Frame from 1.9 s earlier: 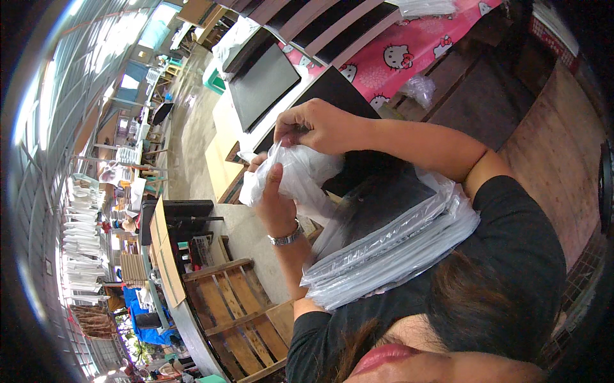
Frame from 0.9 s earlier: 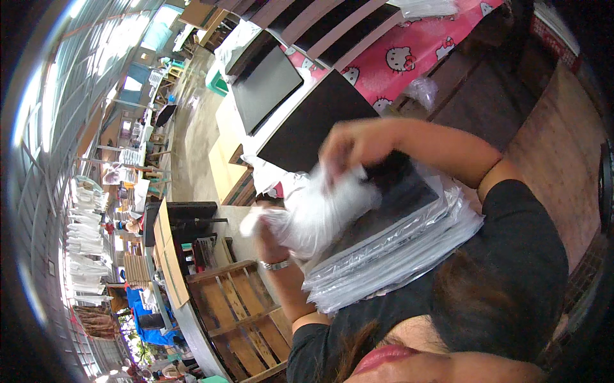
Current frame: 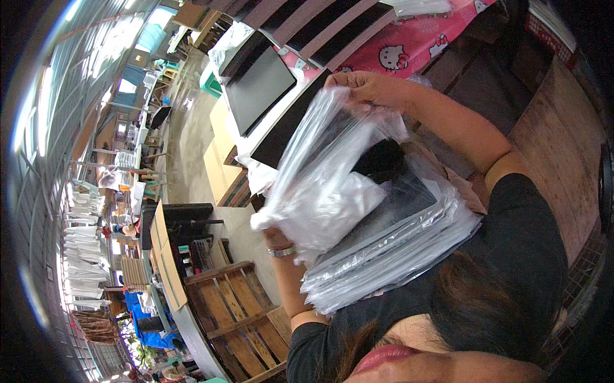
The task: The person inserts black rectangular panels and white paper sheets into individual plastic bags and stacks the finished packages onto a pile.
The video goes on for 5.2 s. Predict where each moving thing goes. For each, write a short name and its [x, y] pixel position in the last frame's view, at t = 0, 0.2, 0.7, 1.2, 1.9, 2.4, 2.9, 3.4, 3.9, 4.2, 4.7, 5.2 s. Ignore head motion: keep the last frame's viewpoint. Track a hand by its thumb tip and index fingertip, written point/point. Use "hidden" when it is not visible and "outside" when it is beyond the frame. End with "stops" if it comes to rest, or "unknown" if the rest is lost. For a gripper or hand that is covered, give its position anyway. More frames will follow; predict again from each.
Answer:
small white cloth wad: [260, 221] [241, 193] [254, 215] [243, 219] [226, 227] [248, 184] [223, 228] [308, 235] [272, 221] [244, 223] [242, 175] [251, 221]
clear plastic bag: [324, 172] [316, 163] [330, 171] [361, 192] [387, 204] [387, 204] [387, 204] [387, 204] [387, 204] [387, 204] [387, 204] hidden
black panel with white back: [331, 139] [338, 135] [346, 166] [361, 192] [387, 204] [387, 204] [387, 204] [387, 204] [387, 204] [387, 204] [387, 204] hidden
clear plastic bag: hidden hidden hidden hidden [277, 210] [307, 176] [301, 204] [356, 163] [342, 164] [333, 180] [320, 156] [337, 189]
white sheet with black back: hidden hidden [308, 132] [308, 132] [308, 132] [308, 132] [308, 132] [308, 132] [308, 132] [308, 132] [324, 141] [342, 187]
left hand: [267, 212]/[283, 200] [245, 192]/[255, 178] [266, 203]/[266, 198] [335, 191]/[333, 185] [248, 220]/[232, 210] [273, 163]/[266, 154] [242, 210]/[258, 202] [304, 238]/[313, 221] [297, 221]/[297, 209] [261, 221]/[264, 203] [255, 166]/[251, 156] [264, 219]/[269, 217]
right hand: [344, 101]/[329, 97] [351, 85]/[325, 70] [367, 111]/[350, 107] [422, 156]/[417, 152] [377, 167]/[376, 151] [283, 139]/[285, 136] [359, 201]/[358, 205] [346, 91]/[334, 97] [356, 89]/[344, 92] [375, 136]/[344, 123] [334, 86]/[313, 62] [367, 119]/[352, 113]

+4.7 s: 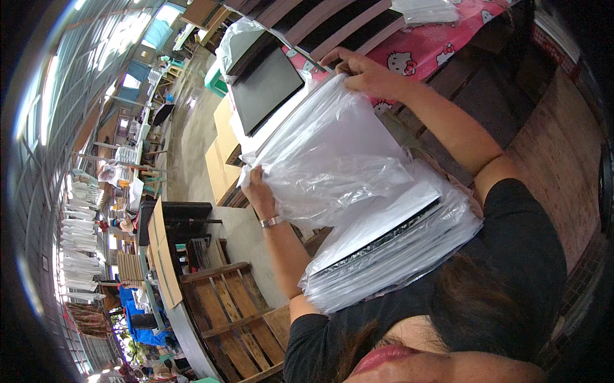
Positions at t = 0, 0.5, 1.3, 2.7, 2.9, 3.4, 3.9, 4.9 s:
small white cloth wad: [245, 176] [253, 222] [295, 240] [239, 220] [253, 188] [252, 184] [260, 184] [272, 236]
clear plastic bag: [326, 158] [343, 192] [369, 211] stops
white sheet with black back: [331, 144] [351, 188] [370, 210] stops
clear plastic bag: hidden hidden hidden [293, 217] [309, 197] [306, 186] [312, 187] [336, 196]
left hand: [258, 168]/[254, 158] [267, 220]/[271, 219] [308, 237]/[307, 228] [255, 204]/[246, 199] [280, 172]/[265, 161] [272, 166]/[268, 163] [285, 165]/[274, 167] [293, 232]/[291, 224]
right hand: [341, 90]/[321, 66] [374, 124]/[359, 117] [428, 167]/[394, 146] [343, 188]/[323, 169] [295, 175]/[269, 145] [282, 143]/[288, 139] [272, 137]/[273, 138] [340, 137]/[339, 137]

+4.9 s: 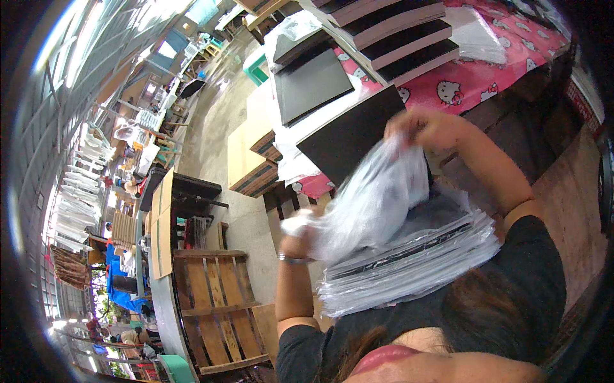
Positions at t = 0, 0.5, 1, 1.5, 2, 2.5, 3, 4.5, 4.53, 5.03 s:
small white cloth wad: [294, 225] [299, 222] [274, 215] [271, 195] [310, 193] hidden hidden [295, 171] [296, 171] [308, 211]
clear plastic bag: [372, 199] [386, 181] [375, 200] [371, 176] [383, 175] [380, 209] [389, 226] [413, 222] stops
black panel with white back: [355, 142] [355, 142] [355, 142] [355, 142] [379, 153] [380, 209] [389, 226] [413, 222] stops
clear plastic bag: hidden hidden hidden hidden hidden hidden hidden [352, 175] [353, 174] [360, 194]
left hand: [315, 227]/[315, 218] [317, 225]/[323, 217] [287, 213]/[305, 202] [277, 190]/[292, 170] [314, 187]/[299, 165] [359, 211]/[355, 212] [356, 229]/[352, 231] [325, 159]/[308, 142] [329, 160]/[312, 143] [313, 205]/[319, 192]
right hand: [398, 143]/[395, 143] [414, 139]/[412, 147] [435, 178]/[418, 171] [428, 131]/[400, 109] [422, 128]/[414, 115] [442, 183]/[438, 183] [430, 192]/[428, 189] [339, 133]/[348, 135] [340, 127]/[347, 131] [410, 159]/[405, 168]

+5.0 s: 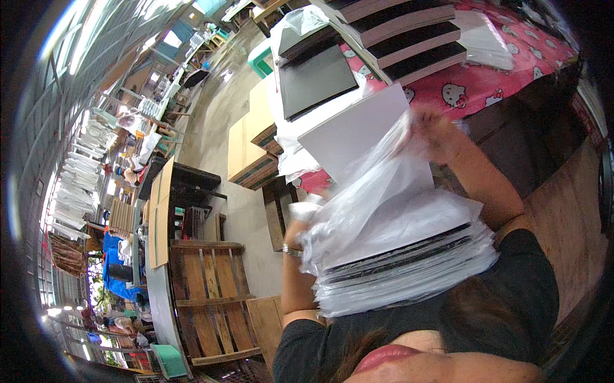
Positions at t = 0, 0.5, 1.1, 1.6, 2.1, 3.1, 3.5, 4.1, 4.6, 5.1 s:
small white cloth wad: [303, 211] [291, 220] [285, 176] [321, 202] [299, 211] [295, 205] [299, 159] [299, 162] [305, 165] [254, 217]
clear plastic bag: [357, 196] [374, 192] [374, 165] [383, 169] [393, 200] [407, 218] stops
white sheet with black back: [355, 142] [355, 142] [355, 142] [381, 155] [392, 201] [407, 218] stops
clear plastic bag: hidden hidden hidden hidden hidden [345, 198] [362, 181] [362, 179] [362, 186] [342, 212]
left hand: [309, 205]/[315, 191] [310, 226]/[330, 210] [300, 174]/[299, 166] [321, 198]/[309, 169] [322, 212]/[321, 218] [328, 210]/[326, 182] [327, 154]/[323, 138] [321, 144]/[320, 147] [322, 153]/[321, 153] [273, 220]/[298, 210]
right hand: [409, 162]/[403, 171] [415, 135]/[410, 142] [413, 119]/[401, 100] [420, 122]/[405, 103] [432, 157]/[423, 150] [386, 195]/[372, 170] [349, 142]/[342, 131] [343, 131]/[348, 129] [347, 152]/[347, 157] [414, 180]/[408, 178]

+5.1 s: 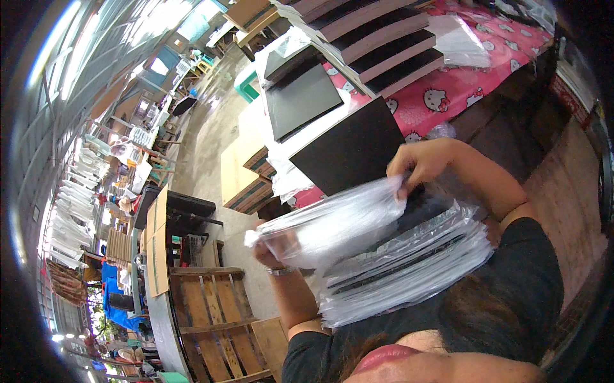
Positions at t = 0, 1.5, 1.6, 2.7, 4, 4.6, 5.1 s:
small white cloth wad: [251, 237] hidden hidden [282, 189] [254, 239] [316, 236] [295, 187]
clear plastic bag: [336, 223] [373, 206] [374, 207] [392, 233] stops
black panel with white back: [352, 151] [375, 206] [374, 207] [392, 233] stops
clear plastic bag: hidden hidden hidden [352, 186] [387, 206] [444, 151] [386, 156]
white sheet with black back: hidden [349, 147] [349, 147] [349, 147] [349, 147] [349, 147] [362, 167]
left hand: [270, 239]/[294, 228] [318, 217]/[318, 219] [337, 222]/[335, 224] [306, 179]/[301, 162] [270, 242]/[286, 232] [319, 240]/[329, 227] [302, 183]/[293, 169]
right hand: [403, 186]/[397, 185] [421, 166]/[413, 164] [426, 179]/[420, 178] [326, 166]/[314, 149] [402, 171]/[401, 176] [407, 122]/[393, 113] [399, 121]/[381, 100]

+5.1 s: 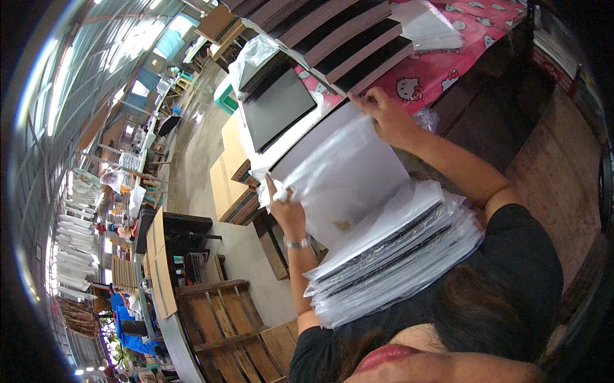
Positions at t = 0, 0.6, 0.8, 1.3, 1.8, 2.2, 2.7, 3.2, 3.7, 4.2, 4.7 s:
small white cloth wad: [280, 195] hidden hidden hidden hidden [317, 227] [272, 197] [271, 193] [273, 193] [276, 196] [278, 241]
clear plastic bag: [336, 170] [356, 193] [362, 220] [396, 211] [363, 191] [376, 218] stops
white sheet with black back: [343, 168] [353, 192] [360, 220] [374, 221] [361, 192] [376, 218] stops
clear plastic bag: hidden hidden hidden hidden hidden hidden [323, 205] [327, 195] [328, 192] [334, 206] [343, 208]
left hand: [287, 190]/[276, 178] [329, 219]/[331, 218] [335, 231]/[335, 228] [323, 248]/[323, 242] [339, 234]/[336, 229] [320, 229]/[317, 224] [297, 193]/[291, 170] [299, 178]/[292, 179] [290, 177]/[285, 178] [286, 186]/[292, 185] [302, 241]/[307, 230]
right hand: [375, 116]/[353, 97] [415, 173]/[407, 171] [421, 179]/[415, 172] [413, 188]/[399, 187] [418, 180]/[413, 176] [398, 172]/[390, 169] [320, 183]/[299, 152] [309, 159]/[312, 155] [310, 156]/[315, 156] [324, 181]/[329, 186] [368, 157]/[368, 157]

